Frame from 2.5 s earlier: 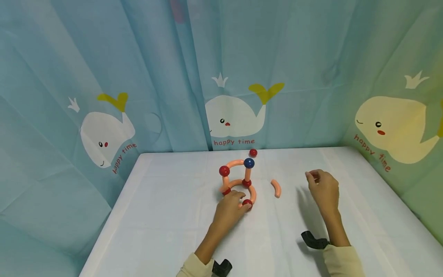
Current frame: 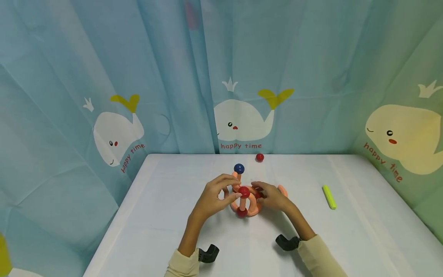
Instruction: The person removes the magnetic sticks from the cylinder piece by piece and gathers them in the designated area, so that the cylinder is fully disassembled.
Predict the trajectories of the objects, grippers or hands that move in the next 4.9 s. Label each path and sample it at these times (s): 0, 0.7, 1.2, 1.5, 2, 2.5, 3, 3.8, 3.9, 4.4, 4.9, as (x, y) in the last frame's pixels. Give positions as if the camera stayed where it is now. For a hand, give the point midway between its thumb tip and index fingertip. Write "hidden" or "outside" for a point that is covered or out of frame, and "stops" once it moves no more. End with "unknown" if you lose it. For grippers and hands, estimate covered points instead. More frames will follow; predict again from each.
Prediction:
curved peach magnetic stick: hidden hidden (254, 197) (257, 196) (258, 196) (258, 197) (266, 189) (292, 191) stops
right hand: (264, 192) (261, 189) (258, 198) (259, 197) (259, 196) (260, 196) (268, 188) (297, 183) (299, 185) (300, 189) (303, 191)

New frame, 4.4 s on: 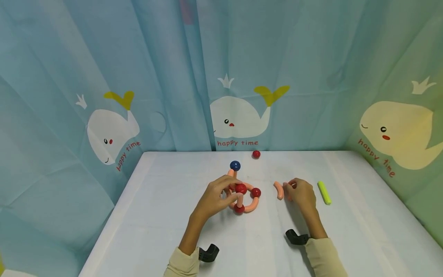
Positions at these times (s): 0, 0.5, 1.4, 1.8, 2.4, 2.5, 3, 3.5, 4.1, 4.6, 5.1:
curved peach magnetic stick: (230, 173) (231, 173) (230, 173) (230, 173) (231, 177) (230, 177) (237, 185) stops
red magnetic ball: (241, 189) (241, 189) (241, 189) (240, 189) (241, 189) (241, 189) (251, 187) stops
left hand: (250, 190) (250, 190) (250, 190) (249, 190) (244, 185) (243, 184) (248, 188) (251, 188) stops
right hand: (296, 185) (298, 187) (297, 185) (294, 179) (265, 196) (264, 195) (265, 186) (262, 175) (259, 187) stops

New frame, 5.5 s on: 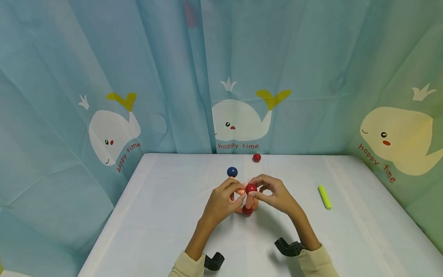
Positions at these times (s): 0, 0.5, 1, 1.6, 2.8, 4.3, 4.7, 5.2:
curved peach magnetic stick: (239, 191) (239, 192) (238, 194) hidden hidden (224, 181) (223, 182) (219, 181)
left hand: (253, 192) (252, 191) (251, 193) (248, 193) (240, 185) (234, 179) (234, 179) (230, 179)
right hand: (258, 191) (258, 191) (259, 190) (257, 189) (251, 171) (241, 172) stops

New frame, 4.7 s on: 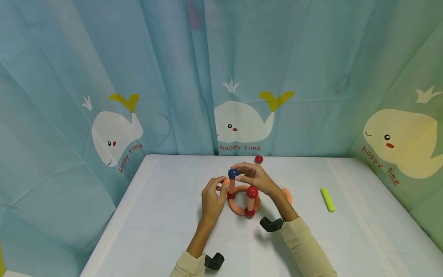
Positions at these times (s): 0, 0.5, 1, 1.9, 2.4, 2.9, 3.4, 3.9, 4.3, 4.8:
curved peach magnetic stick: (226, 184) (222, 183) (207, 188) (205, 191) (204, 194) stops
blue magnetic ball: (233, 174) (233, 174) (233, 174) (233, 174) (233, 174) (233, 173) (233, 174) (236, 171) (242, 167) (266, 156)
left hand: (236, 181) (232, 181) (217, 187) (214, 191) (223, 183) (240, 184) (242, 183) (242, 183) (243, 183) (240, 179)
right hand: (243, 174) (243, 173) (244, 173) (243, 173) (243, 173) (243, 173) (242, 174) (244, 171) (250, 168) (274, 155)

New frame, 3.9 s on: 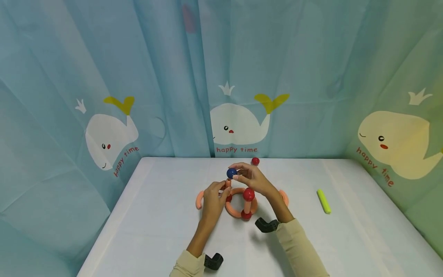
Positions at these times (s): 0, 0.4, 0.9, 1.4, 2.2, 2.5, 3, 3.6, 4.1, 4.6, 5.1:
blue magnetic ball: (232, 173) (238, 170) (262, 158) stops
left hand: (238, 185) (239, 185) (236, 181) (248, 202) (252, 206) (252, 206) (254, 206) (255, 203) (259, 205) stops
right hand: (241, 173) (246, 170) (270, 157) (273, 161) (273, 161) (275, 160) (279, 147) (257, 182) (252, 197) stops

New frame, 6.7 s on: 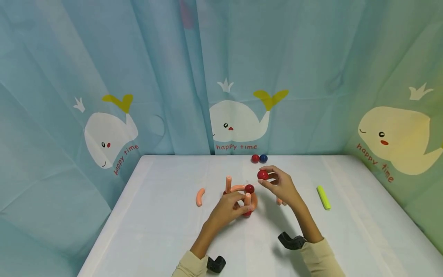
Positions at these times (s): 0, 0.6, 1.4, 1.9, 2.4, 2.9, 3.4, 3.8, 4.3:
red magnetic ball: (262, 175) (276, 163) (277, 162) (272, 159) stops
right hand: (269, 175) (283, 163) (285, 162) (281, 160) (281, 160) (282, 160) (281, 154) (259, 176) (255, 201)

